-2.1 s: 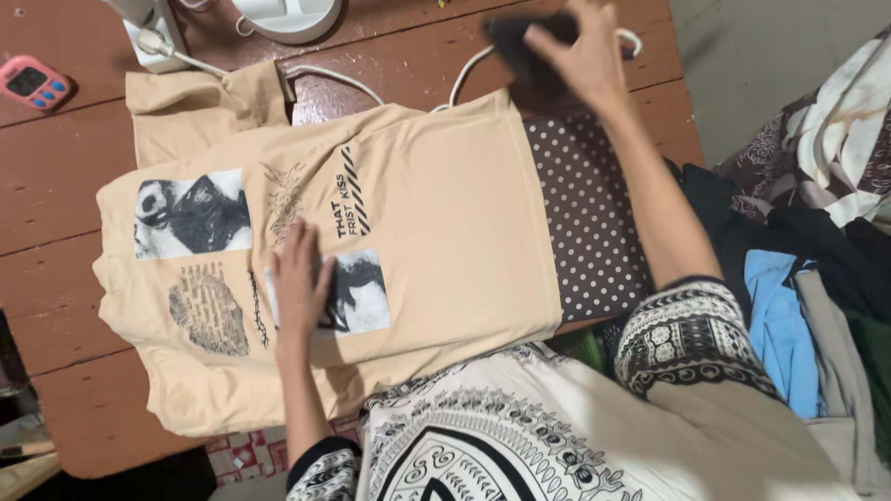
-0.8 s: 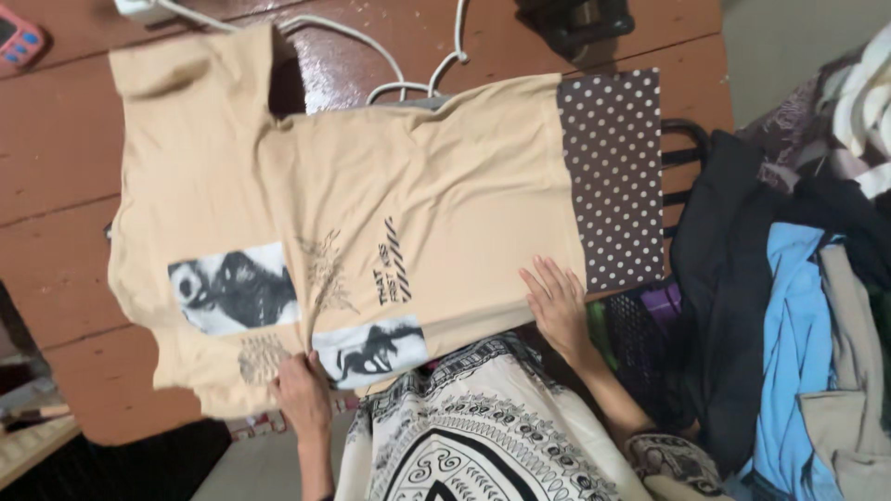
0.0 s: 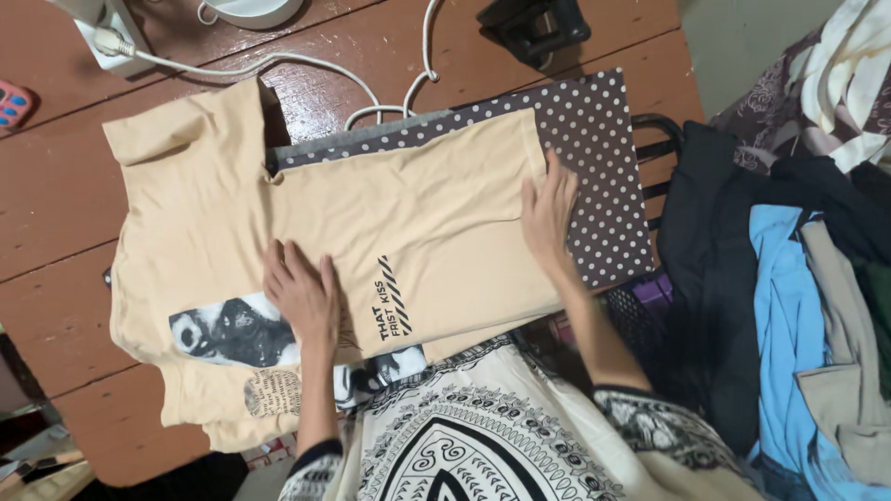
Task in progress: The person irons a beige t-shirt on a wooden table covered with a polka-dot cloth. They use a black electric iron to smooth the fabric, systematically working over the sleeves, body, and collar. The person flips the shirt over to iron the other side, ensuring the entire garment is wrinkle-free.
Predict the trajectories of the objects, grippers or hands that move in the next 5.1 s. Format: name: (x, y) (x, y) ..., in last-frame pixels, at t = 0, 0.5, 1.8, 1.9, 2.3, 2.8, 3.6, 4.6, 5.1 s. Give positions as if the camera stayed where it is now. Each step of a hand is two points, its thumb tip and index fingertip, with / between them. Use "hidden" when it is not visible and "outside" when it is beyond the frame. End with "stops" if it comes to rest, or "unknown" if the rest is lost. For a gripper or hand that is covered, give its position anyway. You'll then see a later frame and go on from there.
black electric iron: (536, 25) (536, 25) (484, 158) (470, 166) (490, 171) (520, 187) (503, 101) (443, 150) (440, 168)
beige printed t-shirt: (341, 264) (339, 252) (332, 252) (332, 258) (335, 261) (338, 259) (329, 262) stops
left hand: (325, 257)/(286, 239) (360, 158)/(353, 154) (330, 140)/(313, 148) (329, 144)/(313, 152) (328, 147)/(313, 155) (325, 143)/(311, 150) (318, 146)/(308, 155) stops
right hand: (525, 185)/(553, 154) (518, 92)/(527, 90) (440, 170)/(472, 145) (430, 174)/(463, 146) (451, 183)/(483, 162) (481, 169)/(522, 162) (476, 57)/(517, 49) (409, 180)/(434, 151) (421, 221)/(431, 182)

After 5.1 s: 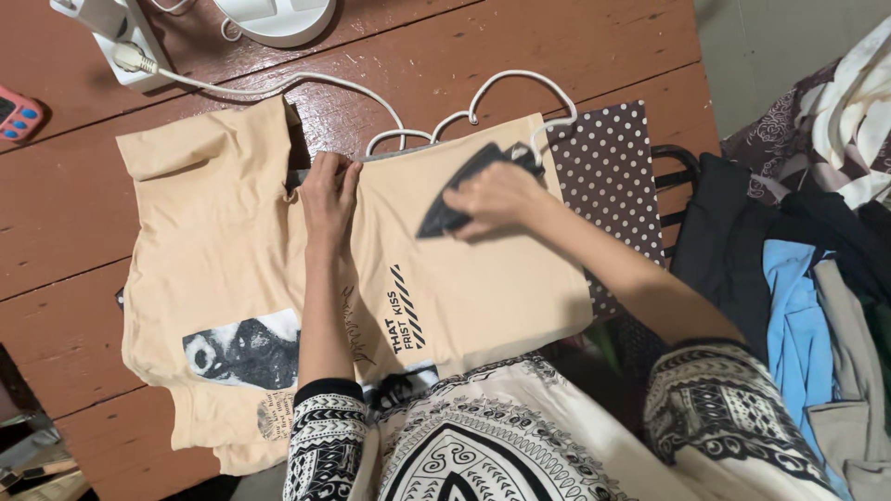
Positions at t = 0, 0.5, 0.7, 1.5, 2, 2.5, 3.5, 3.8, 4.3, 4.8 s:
black electric iron: (480, 188) (493, 143) (509, 148) (492, 274) (456, 226) (479, 106) (437, 119) (437, 119) (437, 119) (422, 100)
beige printed t-shirt: (355, 274) (356, 274) (353, 275) (353, 274) (353, 274) (353, 274) (332, 294) (370, 313) (361, 305) (354, 305)
left hand: (358, 163)/(344, 164) (358, 168)/(346, 169) (333, 178)/(323, 173) (337, 260)/(317, 227) (324, 259)/(305, 226) (322, 259)/(301, 227) (237, 325)/(191, 311) (287, 355)/(241, 345) (299, 251)/(277, 223) (328, 232)/(308, 223)
right hand: (453, 237)/(466, 200) (461, 155)/(487, 123) (481, 159)/(507, 127) (494, 317)/(490, 281) (428, 220)/(454, 196) (456, 113)/(470, 68) (492, 253)/(495, 215) (546, 271)/(553, 234) (508, 173)/(538, 135) (442, 107)/(455, 87)

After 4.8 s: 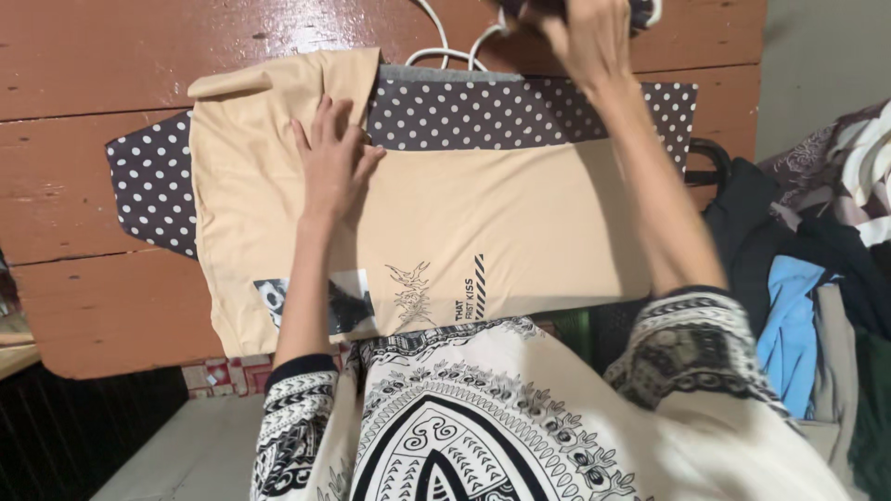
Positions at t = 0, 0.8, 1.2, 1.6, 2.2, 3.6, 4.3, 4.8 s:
black electric iron: (571, 11) (498, 176) (459, 193) (495, 193) (510, 224) (427, 259) (551, 248) (525, 247)
beige printed t-shirt: (411, 230) (413, 234) (401, 239) (393, 222) stops
left hand: (382, 153)/(362, 139) (350, 143)/(339, 135) (347, 144)/(334, 127) (367, 180)/(350, 146) (365, 189)/(355, 150) (279, 214)/(254, 181) (406, 216)/(393, 173) (391, 183)/(379, 142)
right hand: (540, 43)/(563, 23) (466, 192)/(495, 170) (426, 203)/(451, 180) (459, 166)/(492, 158) (472, 233)/(501, 215) (390, 250)/(418, 232) (532, 213)/(564, 212) (468, 245)/(501, 238)

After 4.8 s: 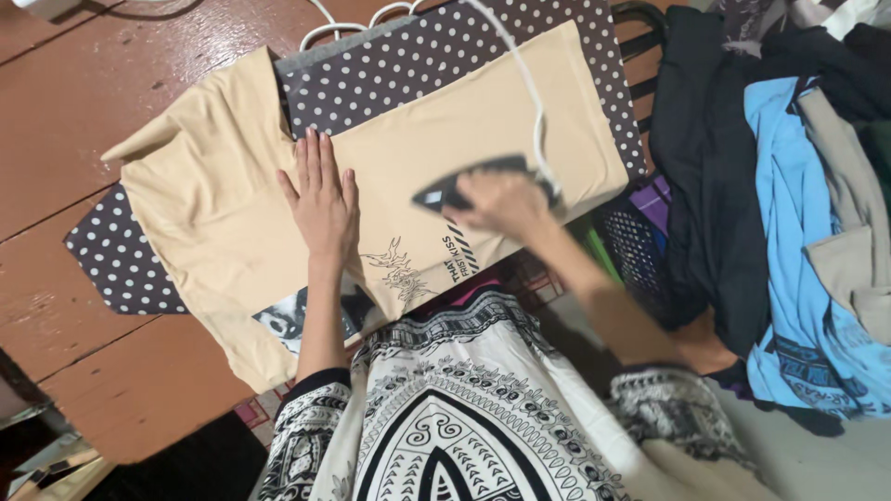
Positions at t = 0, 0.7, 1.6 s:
black electric iron: (484, 188) (520, 101) outside
beige printed t-shirt: (369, 206) (369, 206) (400, 175)
left hand: (349, 173)/(322, 137) (340, 164)/(317, 129) (264, 176)/(199, 195)
right hand: (444, 206)/(474, 187) (483, 123)/(511, 91) outside

